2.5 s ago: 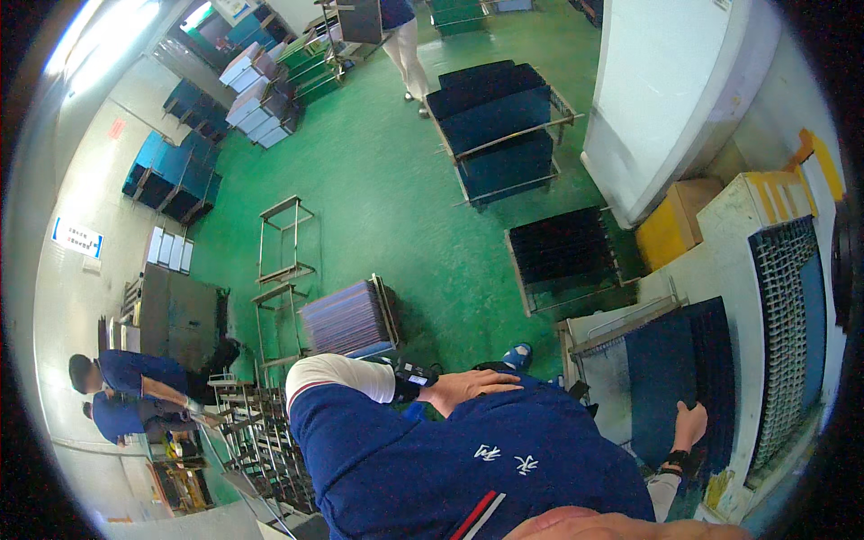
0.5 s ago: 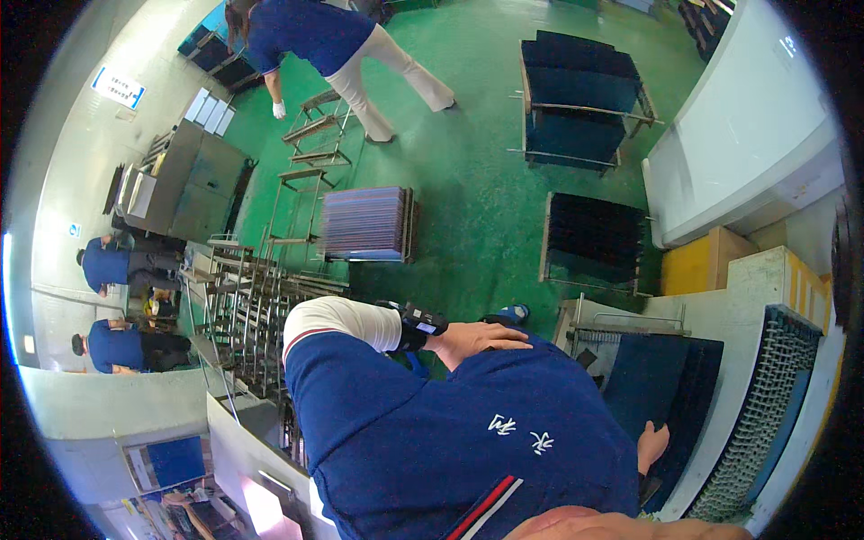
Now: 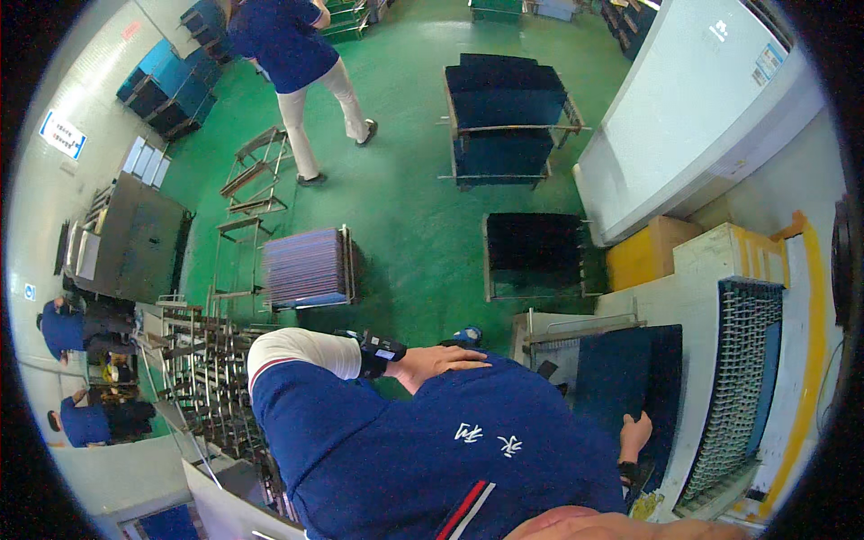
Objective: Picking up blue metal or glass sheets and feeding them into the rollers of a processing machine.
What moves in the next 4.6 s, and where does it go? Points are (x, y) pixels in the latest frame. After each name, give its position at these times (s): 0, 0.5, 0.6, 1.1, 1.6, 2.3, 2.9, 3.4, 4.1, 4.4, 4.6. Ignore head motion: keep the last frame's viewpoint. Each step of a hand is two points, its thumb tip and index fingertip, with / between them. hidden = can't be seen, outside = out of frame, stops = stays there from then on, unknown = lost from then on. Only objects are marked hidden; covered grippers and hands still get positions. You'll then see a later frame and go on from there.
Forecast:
blue rectangular sheet: (612, 391) (661, 420) (676, 416) (710, 419) (734, 413) (747, 408) (748, 405) (748, 403) (754, 387) stops
left hand: (448, 404)/(489, 364) (467, 396)/(511, 364) (468, 396)/(513, 364) unknown
right hand: (627, 419)/(643, 414) (691, 472)/(702, 472) (691, 479)/(698, 479) (678, 493)/(677, 486) (698, 455)/(697, 452) (703, 421)/(694, 414) (706, 410)/(717, 411) (708, 408)/(720, 410) (655, 409)/(664, 404) (631, 413)/(643, 410) (627, 415)/(635, 416)

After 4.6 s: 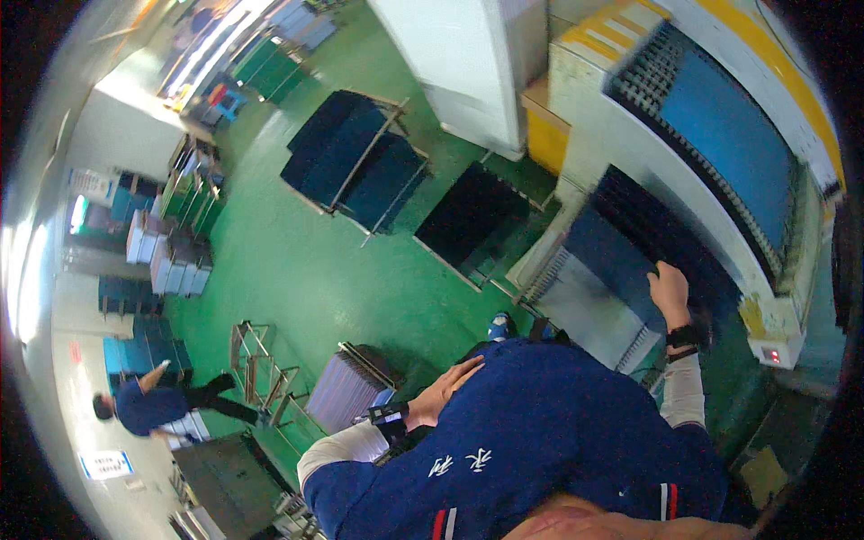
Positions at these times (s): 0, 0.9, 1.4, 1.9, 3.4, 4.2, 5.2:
left hand: (475, 406)/(482, 364) (464, 410)/(466, 362) (450, 409)/(455, 359) (434, 400)/(445, 351) (427, 402)/(441, 352) outside unknown
right hand: (650, 277)/(659, 269) (649, 269)/(662, 257) (649, 272)/(665, 259) (649, 271)/(667, 258) (647, 272)/(665, 261) (641, 274)/(654, 272) (639, 274)/(642, 277)

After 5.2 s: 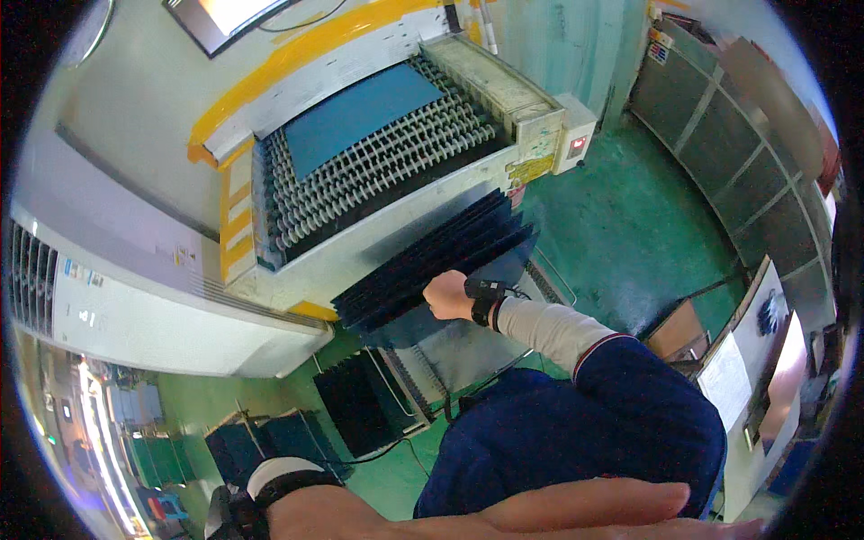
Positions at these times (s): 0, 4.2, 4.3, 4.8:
blue rectangular sheet: (439, 308) (434, 319) (434, 320) (404, 304)
right hand: (440, 305)/(445, 301) (435, 305)/(439, 297) (436, 304)/(439, 296) (435, 256)/(427, 231)

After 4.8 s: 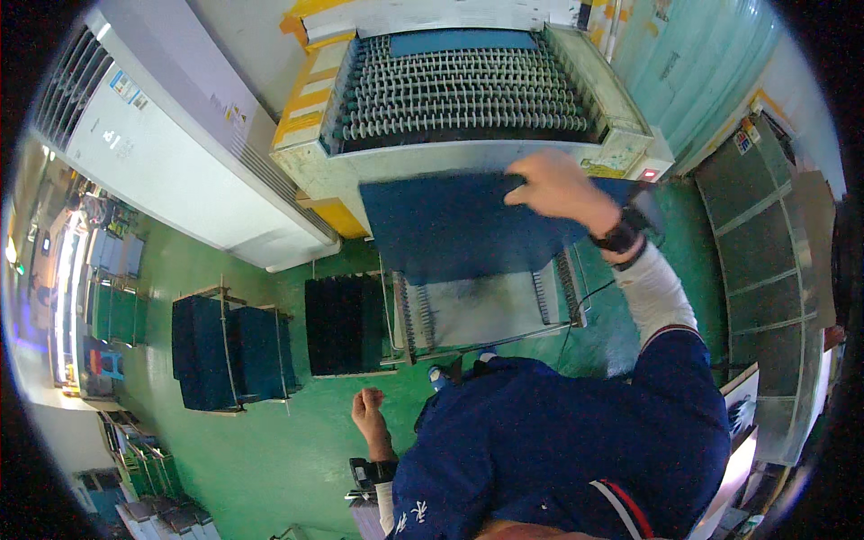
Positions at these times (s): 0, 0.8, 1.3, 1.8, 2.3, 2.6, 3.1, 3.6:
blue rectangular sheet: (479, 223) (478, 122) (468, 107) (472, 95) (471, 90) (469, 86) stops
left hand: (364, 390)/(374, 392) (424, 373)/(422, 375) (418, 380)/(417, 383) (422, 375)/(421, 381) (420, 379)/(417, 384) (417, 386)/(416, 390) (421, 390)/(419, 394) (427, 391)/(423, 395)
right hand: (514, 198)/(515, 174) (535, 148)/(534, 147) (489, 160)/(485, 164) (491, 144)/(482, 150) (472, 136)/(475, 122) (469, 135)/(475, 114) (471, 132)/(476, 111) (468, 193)/(465, 178)

